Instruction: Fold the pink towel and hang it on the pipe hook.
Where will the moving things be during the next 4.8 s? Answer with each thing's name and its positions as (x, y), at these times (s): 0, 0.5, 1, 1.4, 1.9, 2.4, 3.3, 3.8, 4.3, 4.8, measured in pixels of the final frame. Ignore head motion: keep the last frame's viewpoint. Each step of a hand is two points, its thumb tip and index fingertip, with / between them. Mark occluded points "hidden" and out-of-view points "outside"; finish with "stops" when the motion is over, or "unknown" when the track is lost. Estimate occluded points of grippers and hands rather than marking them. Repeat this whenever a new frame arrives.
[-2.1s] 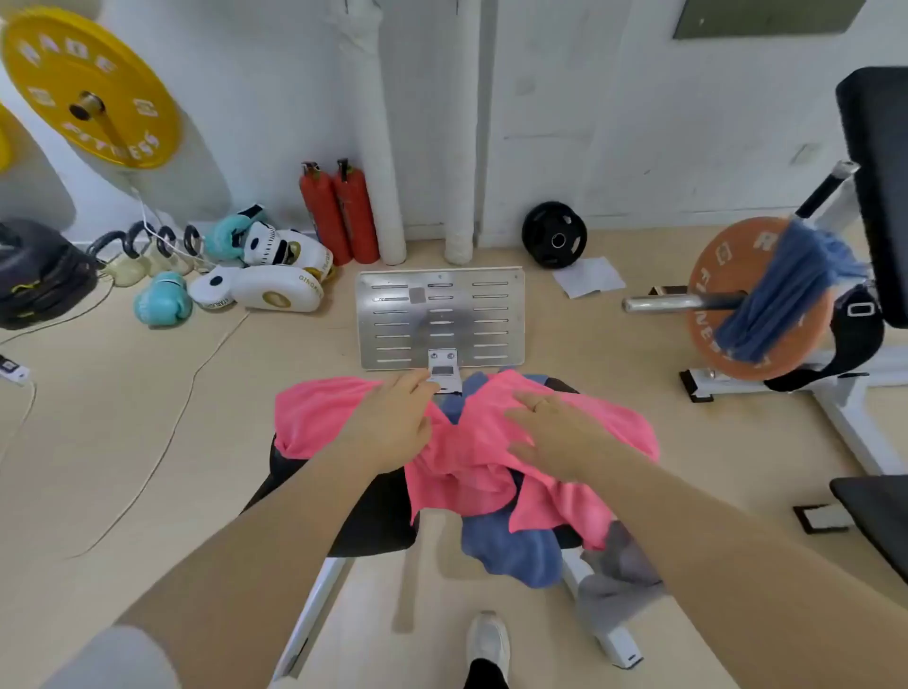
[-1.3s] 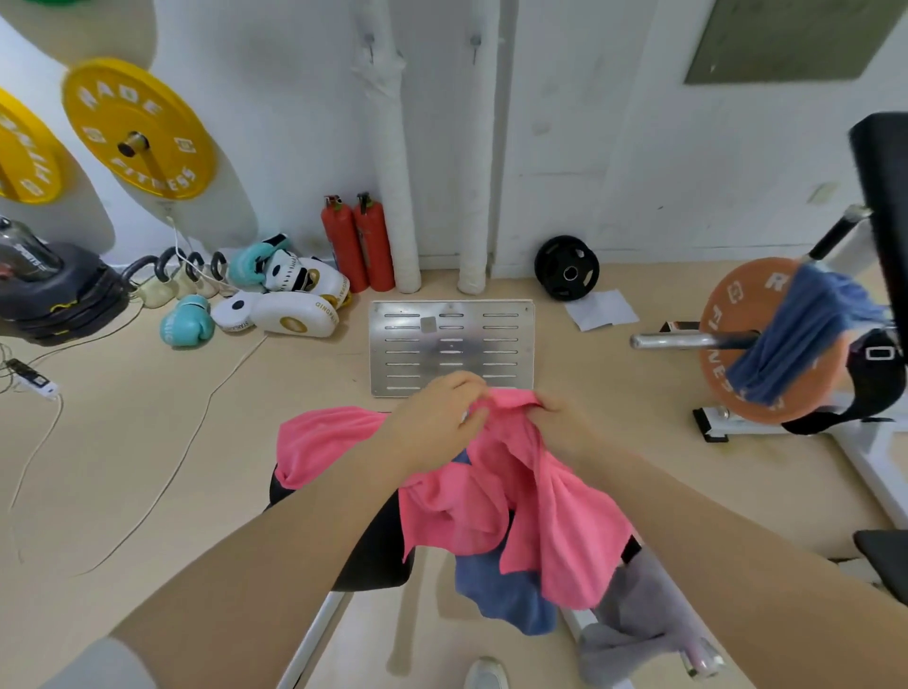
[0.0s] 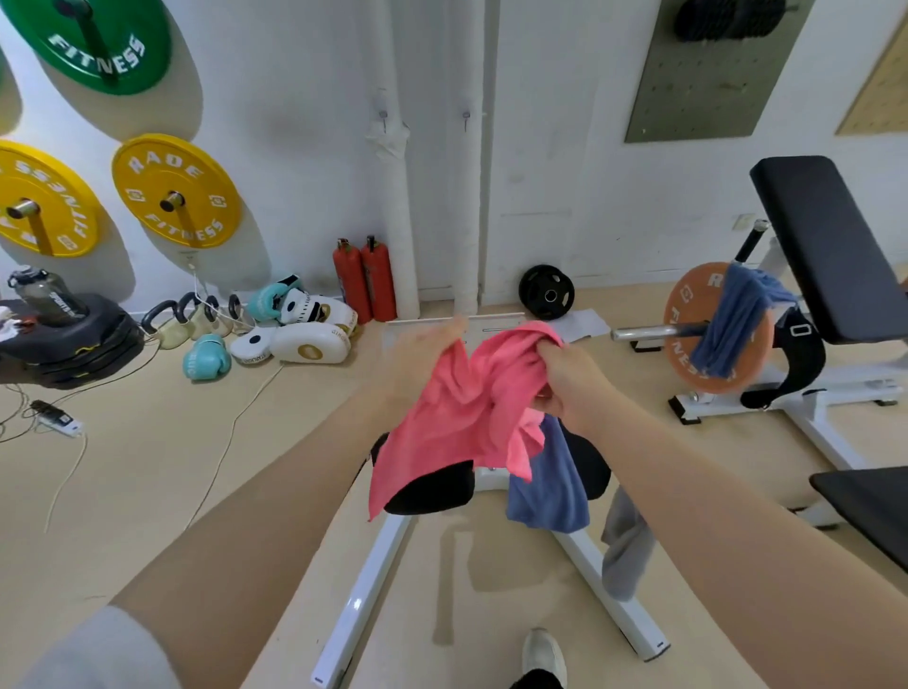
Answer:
pink towel: (475, 405) (549, 389) (542, 266) (532, 288) (582, 299) (609, 289) (614, 297) (582, 301) (573, 307) (562, 285)
left hand: (476, 317)/(467, 352) (542, 311)/(512, 310) (518, 219)/(530, 232) (508, 223)/(509, 248) (521, 228)/(528, 238) (575, 234)/(594, 225) (555, 207)/(572, 222) (545, 221)/(565, 229) (543, 263)/(526, 270) (513, 249)/(504, 262)
right hand: (532, 344)/(515, 352) (565, 257)/(563, 271) (547, 255)/(553, 243) (575, 258)/(578, 255) (582, 247)/(568, 229) (584, 230)/(603, 235) (602, 237)/(614, 248) (614, 263)/(604, 274) (605, 265)/(617, 264) (605, 249)/(612, 263)

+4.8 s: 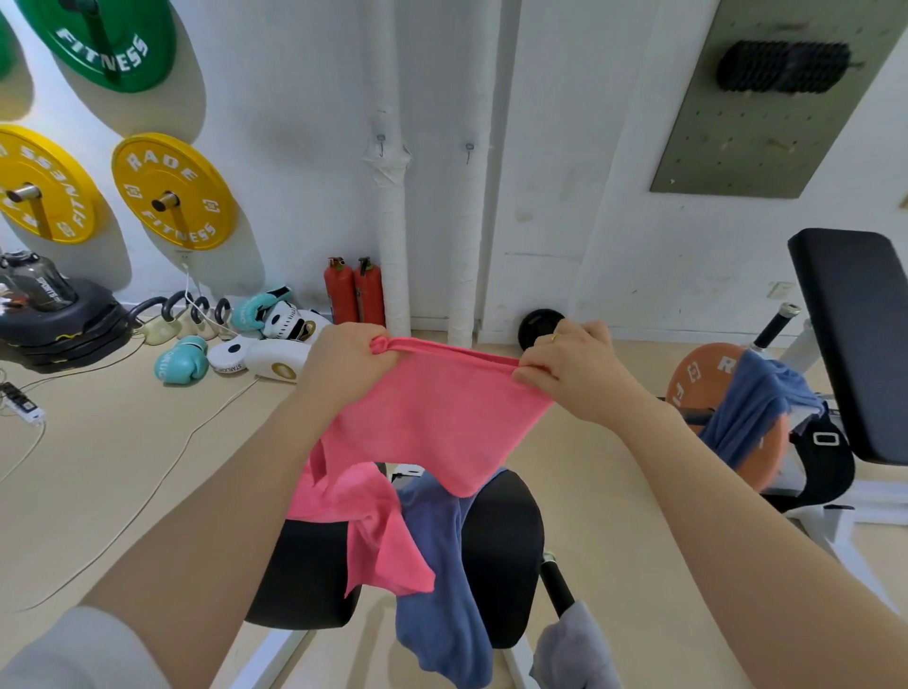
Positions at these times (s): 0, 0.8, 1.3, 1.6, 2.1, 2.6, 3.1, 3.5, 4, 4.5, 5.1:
pink towel: (440, 409) (457, 450) (489, 435) (449, 448) (366, 512) (224, 586) (132, 607) (225, 538) (306, 315) (289, 526) (310, 523)
left hand: (398, 343)/(373, 364) (398, 355)/(406, 350) (470, 337)/(479, 339) (444, 344)/(457, 349) (380, 399)/(386, 398) (192, 444)/(213, 437) (145, 458)/(157, 449) (198, 397)/(226, 383) (252, 297)/(261, 289) (234, 543)/(226, 562) (267, 512)/(265, 520)
right hand: (514, 363)/(527, 380) (526, 389)/(530, 381) (482, 358)/(470, 351) (440, 351)/(451, 359) (372, 385)/(389, 405) (294, 502)/(274, 476) (172, 594)/(178, 617) (326, 419)/(313, 410) (368, 325)/(340, 309) (327, 586)/(334, 582) (358, 534)/(354, 542)

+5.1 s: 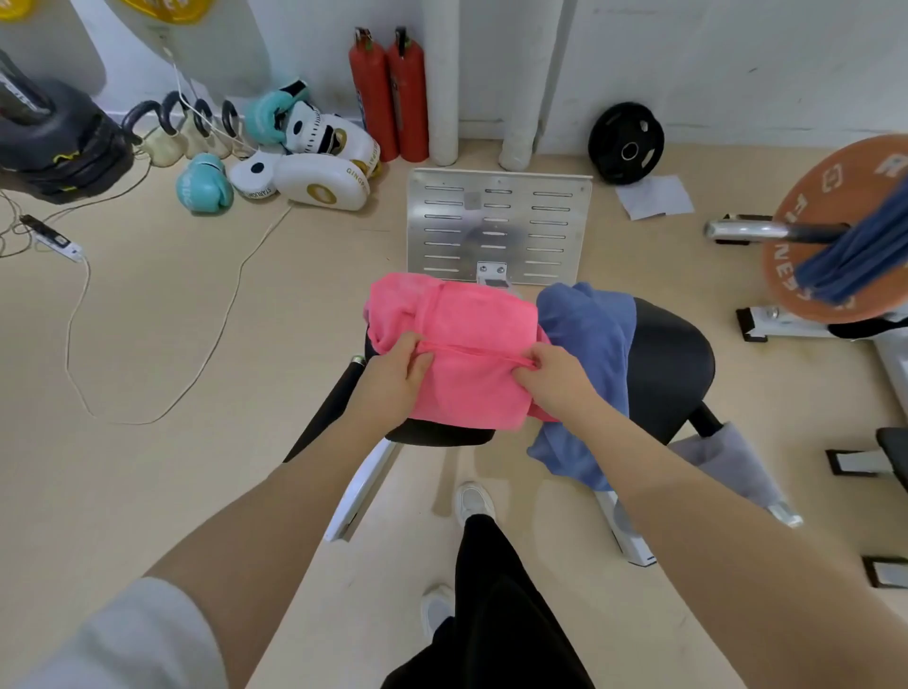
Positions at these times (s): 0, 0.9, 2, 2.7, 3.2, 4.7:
pink towel: (472, 358) (473, 340) outside (100, 65) outside outside
left hand: (426, 348)/(420, 355) (449, 293)/(444, 247) outside outside outside outside
right hand: (522, 368)/(526, 377) (496, 289)/(500, 274) outside outside outside outside

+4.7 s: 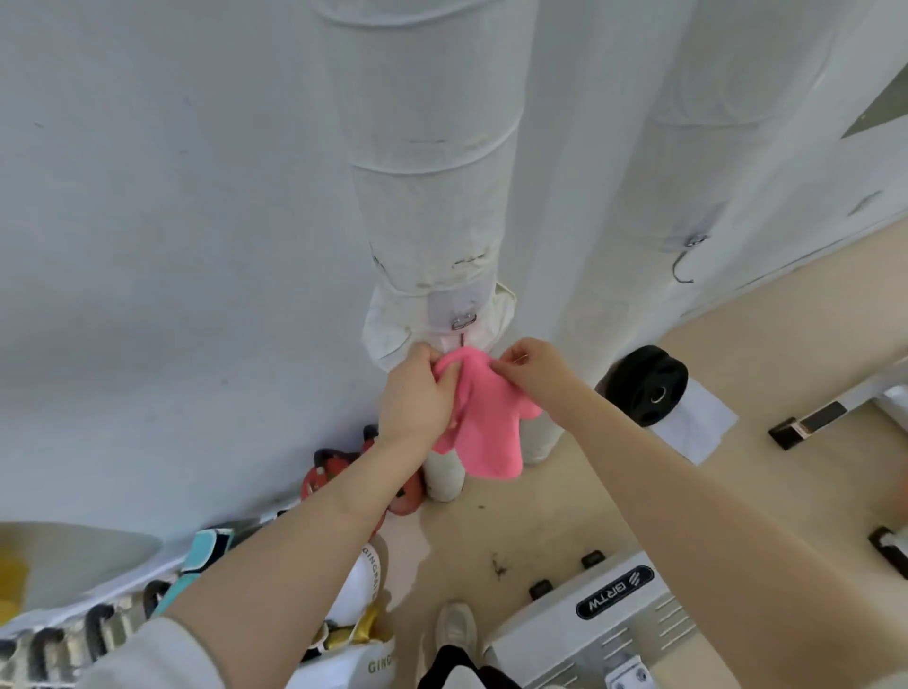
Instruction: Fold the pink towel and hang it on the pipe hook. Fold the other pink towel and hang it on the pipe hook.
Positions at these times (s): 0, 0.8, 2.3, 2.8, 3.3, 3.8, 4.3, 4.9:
left hand: (450, 357)/(443, 370) outside unknown
right hand: (487, 362)/(502, 366) outside unknown

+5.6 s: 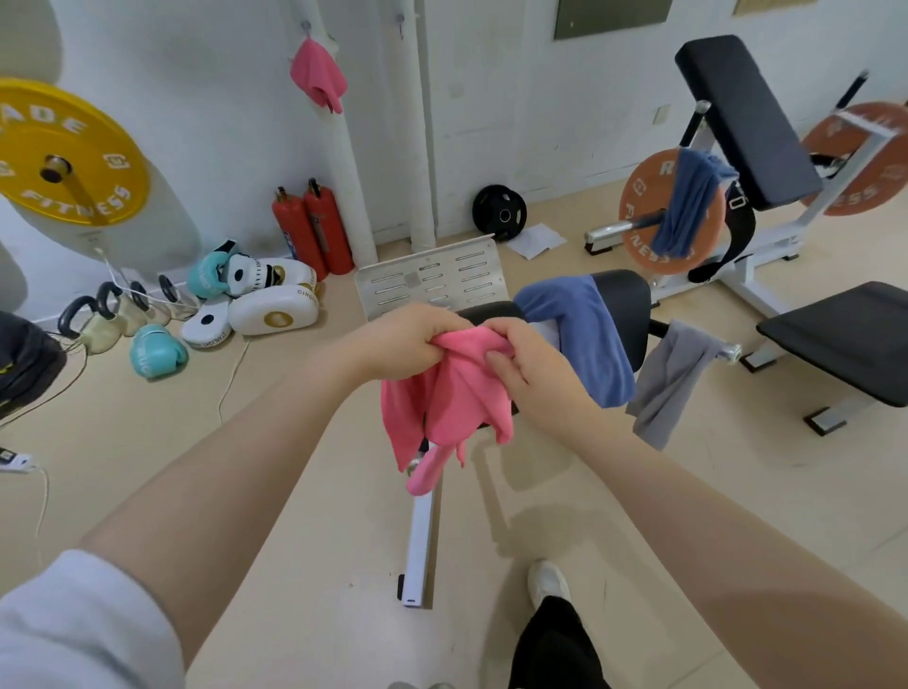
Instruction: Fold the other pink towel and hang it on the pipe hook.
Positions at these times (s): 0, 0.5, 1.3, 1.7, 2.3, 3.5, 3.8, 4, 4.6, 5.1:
pink towel: (447, 398) (518, 323) (562, 318) (589, 298) (610, 278) (525, 292) (505, 297) (490, 305) (471, 280) (490, 309)
left hand: (426, 346)/(465, 351) (506, 285)/(524, 268) (516, 293)/(511, 292) (588, 265)/(598, 246) (512, 217)/(521, 220) (530, 231)/(530, 191) (497, 245)/(496, 174) (475, 249)/(473, 186) (438, 231)/(454, 232) (445, 224)/(468, 221)
right hand: (486, 348)/(477, 332) (512, 286)/(503, 268) (561, 278)/(581, 276) (575, 256)/(589, 263) (622, 267)/(606, 264) (522, 247)/(493, 191) (500, 248)/(471, 215) (485, 242)/(478, 242) (494, 214)/(487, 206) (485, 254)/(472, 233)

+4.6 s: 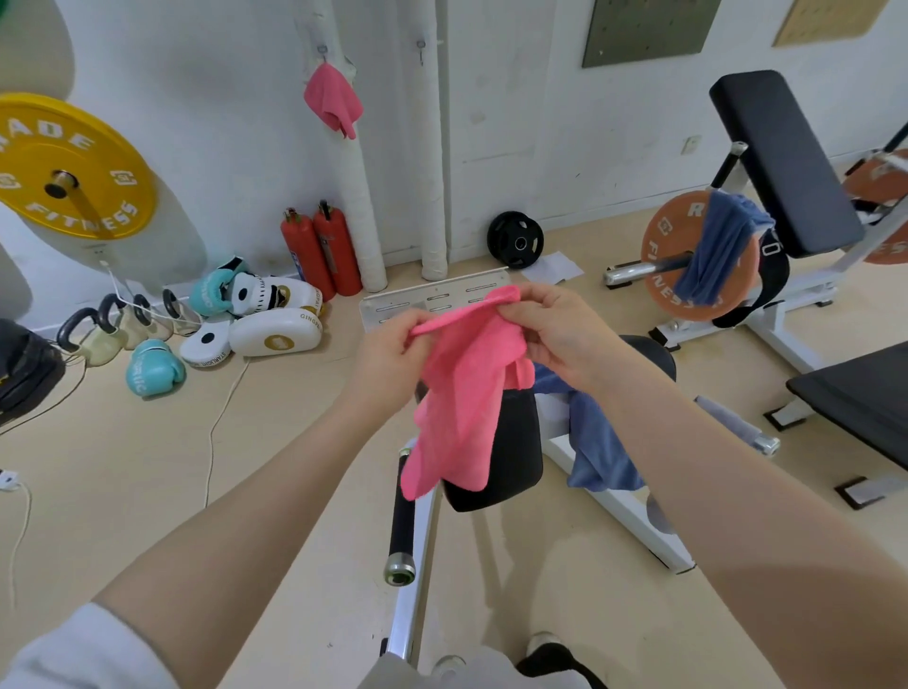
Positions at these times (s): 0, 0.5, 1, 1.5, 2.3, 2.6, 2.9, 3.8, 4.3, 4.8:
pink towel: (465, 384) (486, 426) (489, 433) (557, 387) (669, 360) (647, 358) (636, 380) (516, 412) (563, 384) (600, 355)
left hand: (429, 326)/(448, 326) (438, 319)/(465, 318) (477, 351)/(507, 348) (524, 289)/(577, 323) (649, 276)/(657, 290) (604, 263)/(611, 273) (546, 265)/(551, 280) (499, 366)/(491, 370) (482, 325)/(499, 330) (532, 292)/(529, 285)
right hand: (497, 308)/(490, 298) (482, 361)/(467, 338) (487, 329)/(480, 329) (535, 324)/(545, 320) (657, 322)/(669, 323) (672, 347)/(657, 348) (651, 354)/(680, 358) (629, 340)/(632, 341) (658, 314)/(660, 309) (720, 288)/(714, 291)

